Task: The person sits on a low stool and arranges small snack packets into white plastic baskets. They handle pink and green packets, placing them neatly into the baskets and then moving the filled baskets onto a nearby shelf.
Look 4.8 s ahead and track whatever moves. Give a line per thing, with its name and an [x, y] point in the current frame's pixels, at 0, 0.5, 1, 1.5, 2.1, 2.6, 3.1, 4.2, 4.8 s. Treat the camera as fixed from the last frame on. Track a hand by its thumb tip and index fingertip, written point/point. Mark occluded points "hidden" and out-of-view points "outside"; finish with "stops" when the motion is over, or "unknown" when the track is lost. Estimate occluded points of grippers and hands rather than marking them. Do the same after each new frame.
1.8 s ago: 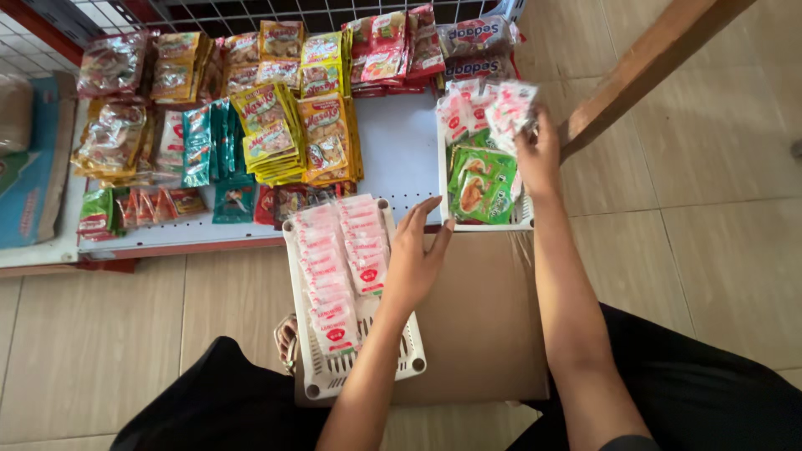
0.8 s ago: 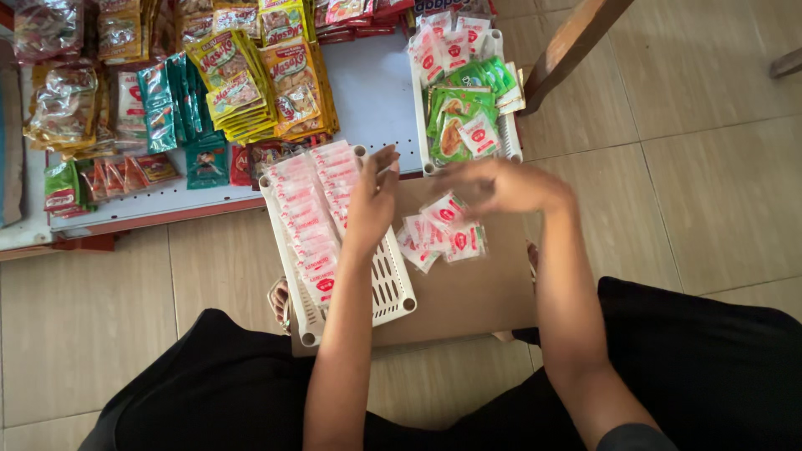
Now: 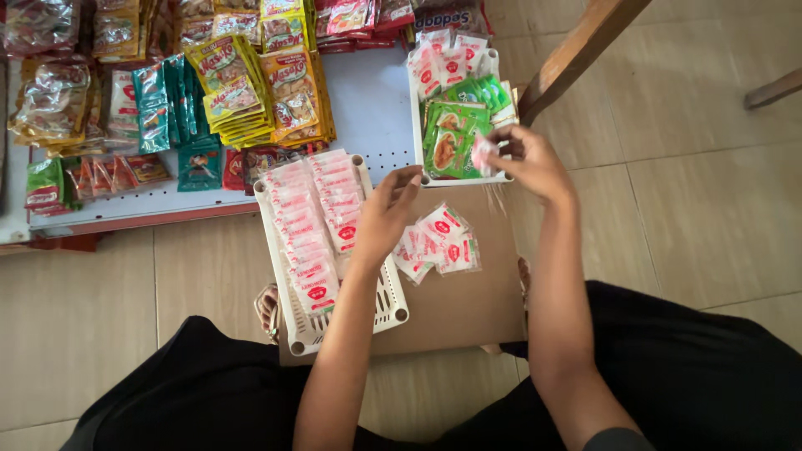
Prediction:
small pink-and-white packet: [484, 154] [444, 223] [444, 223] [444, 223] hidden hidden hidden hidden hidden
white basket with green packets: [460, 115] [460, 115] [466, 112] [479, 110] [504, 175] [466, 242] [468, 212] [553, 108] [462, 194]
bunch of pink-and-white packets: [445, 60] [445, 60] [445, 60] [445, 60] [445, 60] [376, 168] [349, 166] [466, 240] [448, 248]
small pink-and-white packet: hidden hidden hidden hidden hidden hidden hidden [499, 68] [391, 173]
left hand: [414, 183]/[417, 171] [427, 183]/[427, 171] [416, 177]/[418, 166] [422, 176]/[425, 162] [415, 181]/[348, 138] [383, 195]/[345, 165] [320, 190]/[301, 186] [485, 266]/[475, 247] [383, 191]/[374, 168]
right hand: [487, 159]/[488, 142] [478, 158]/[485, 146] [506, 145]/[512, 143] [514, 142]/[521, 146] [579, 179]/[576, 168] [543, 215]/[539, 198] [550, 195]/[543, 174] [623, 146]/[627, 139] [548, 187]/[550, 172]

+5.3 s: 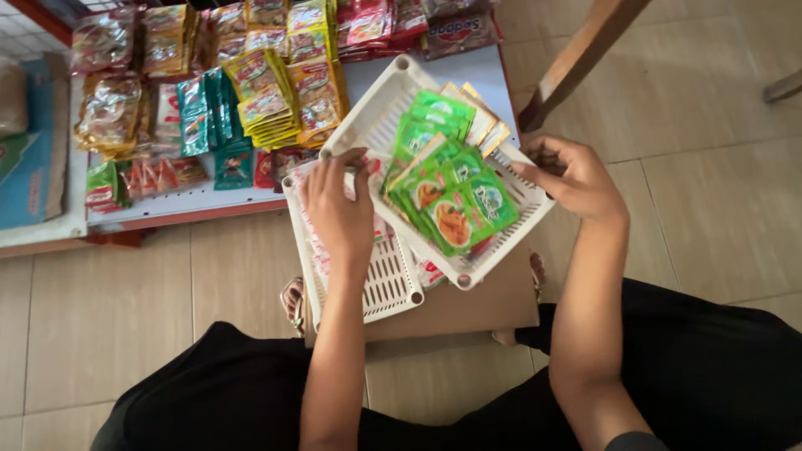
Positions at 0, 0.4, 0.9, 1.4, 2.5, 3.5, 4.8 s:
white basket with green packets: [439, 173] [481, 102] [462, 111] stops
small pink-and-white packet: [370, 167] [379, 165] [395, 177] [369, 235] [385, 238] [364, 228] [365, 236]
left hand: [364, 169]/[360, 152] [373, 165]/[364, 150] [381, 177]/[366, 161] [348, 252]/[328, 229] [339, 278]/[333, 235] [343, 249]/[342, 235] [270, 258]/[275, 236]
right hand: [517, 171]/[518, 158] [522, 132]/[528, 134] [531, 109]/[524, 111] [411, 216]/[384, 207] [395, 225]/[392, 209] [402, 216]/[407, 209] [382, 212]/[381, 205]

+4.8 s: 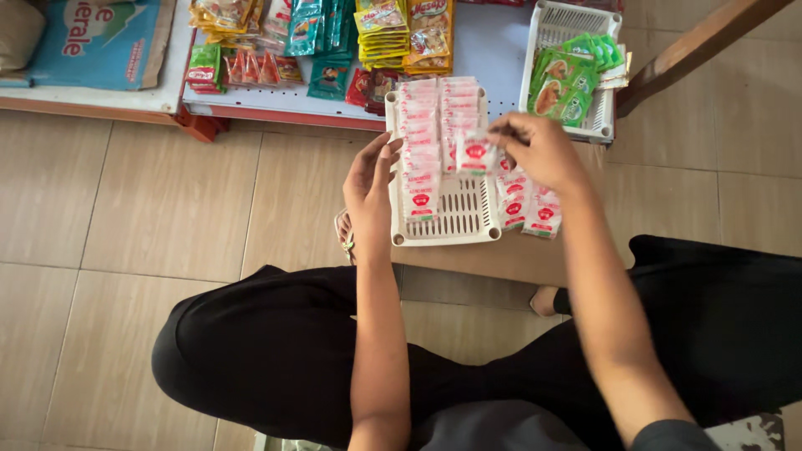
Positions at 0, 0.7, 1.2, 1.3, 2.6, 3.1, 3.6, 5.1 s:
small pink-and-white packet: [475, 153] [461, 168] [462, 162] [461, 160] [462, 158] [462, 158] [462, 158] hidden
small pink-and-white packet: hidden hidden [515, 163] [515, 163] [511, 171] [508, 167] [516, 176] [462, 172]
left hand: [384, 151]/[388, 136] [407, 161]/[411, 150] [412, 170]/[411, 168] [411, 168]/[411, 166] [470, 173]/[471, 164] [497, 186]/[498, 180] [492, 187]/[492, 178] [407, 167]/[409, 160]
right hand: [488, 139]/[487, 134] [466, 178]/[480, 142] [464, 181]/[461, 155] [467, 178]/[460, 153] [526, 182]/[527, 172] [527, 150]/[528, 146] [518, 152]/[517, 152] [471, 179]/[482, 148]

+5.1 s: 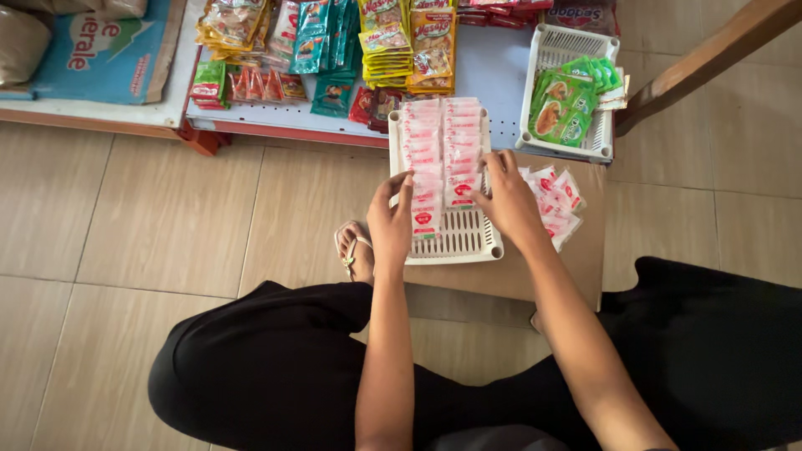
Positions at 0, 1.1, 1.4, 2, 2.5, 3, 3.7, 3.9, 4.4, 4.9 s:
small pink-and-white packet: hidden [518, 196] [518, 196] [528, 172] [479, 179] [483, 188] [462, 187] stops
small pink-and-white packet: hidden hidden hidden hidden hidden hidden hidden hidden [503, 179] [525, 160]
left hand: [407, 182]/[408, 175] [405, 187]/[394, 168] [414, 184]/[402, 160] [476, 193]/[466, 170] [465, 189]/[459, 172] [456, 194]/[451, 185] [403, 180]/[410, 178] [412, 179]/[416, 179] [434, 178]/[443, 173] [447, 180]/[454, 174]
right hand: [470, 194]/[481, 164] [474, 205]/[458, 179] [466, 192]/[469, 177] [542, 166]/[546, 164] [503, 175]/[499, 171] [497, 176]/[499, 169] [461, 177]/[461, 169] [460, 176]/[460, 166] [514, 166]/[528, 150] [534, 155]/[541, 137]

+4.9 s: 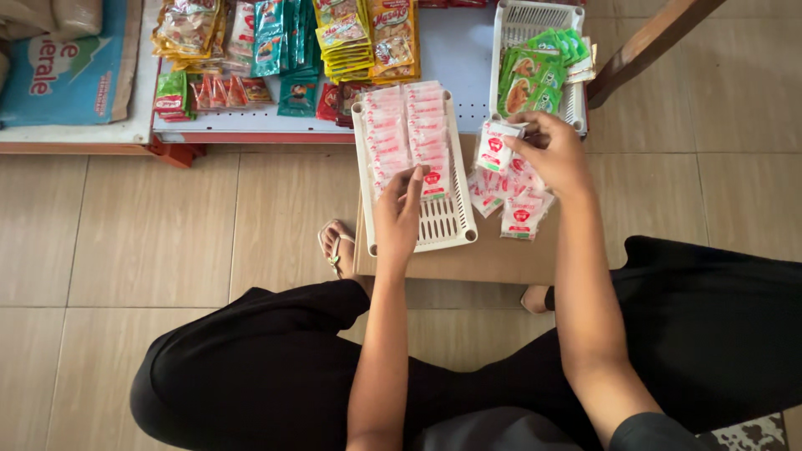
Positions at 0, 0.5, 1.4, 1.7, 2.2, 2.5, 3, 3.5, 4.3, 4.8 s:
small pink-and-white packet: [496, 147] [451, 170] [420, 161] [424, 164] [425, 163] [425, 163] [428, 163] [443, 161] [419, 159] [417, 158]
left hand: [418, 174]/[426, 167] [456, 188]/[451, 177] [418, 174]/[423, 170] [419, 176]/[427, 174] [420, 174]/[428, 172] [420, 174]/[429, 174] [423, 175]/[432, 174] [436, 173]/[443, 171] [413, 168]/[421, 169] [413, 170]/[421, 172]
right hand: [505, 141]/[510, 122] [488, 148]/[482, 130] [488, 145]/[482, 115] [476, 156]/[483, 121] [475, 147]/[488, 122] [479, 142]/[480, 117] [480, 151]/[501, 119] [559, 129]/[577, 93] [478, 166]/[477, 122] [474, 175]/[487, 136]

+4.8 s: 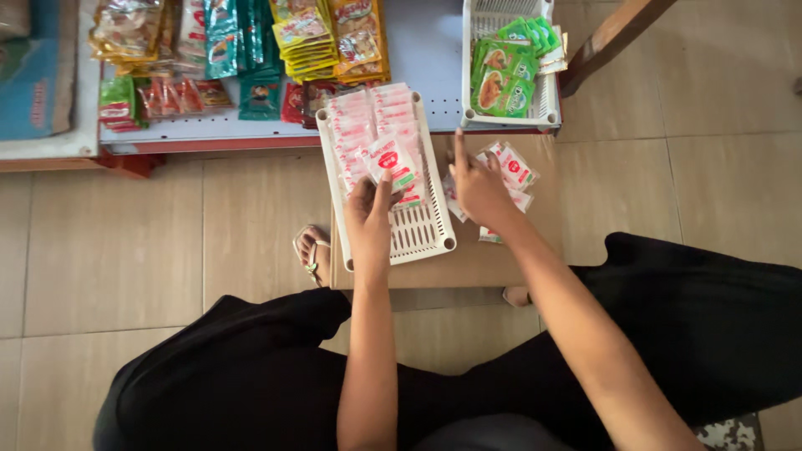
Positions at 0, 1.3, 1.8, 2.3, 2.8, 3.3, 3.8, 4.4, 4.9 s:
right hand: [452, 172]/[462, 131] [468, 147]/[471, 98] [447, 172]/[431, 132] [462, 185]/[442, 134] [503, 152]/[486, 123] [509, 146]/[484, 132] [486, 148]/[500, 110] [469, 161]/[493, 130] [477, 170]/[489, 142]

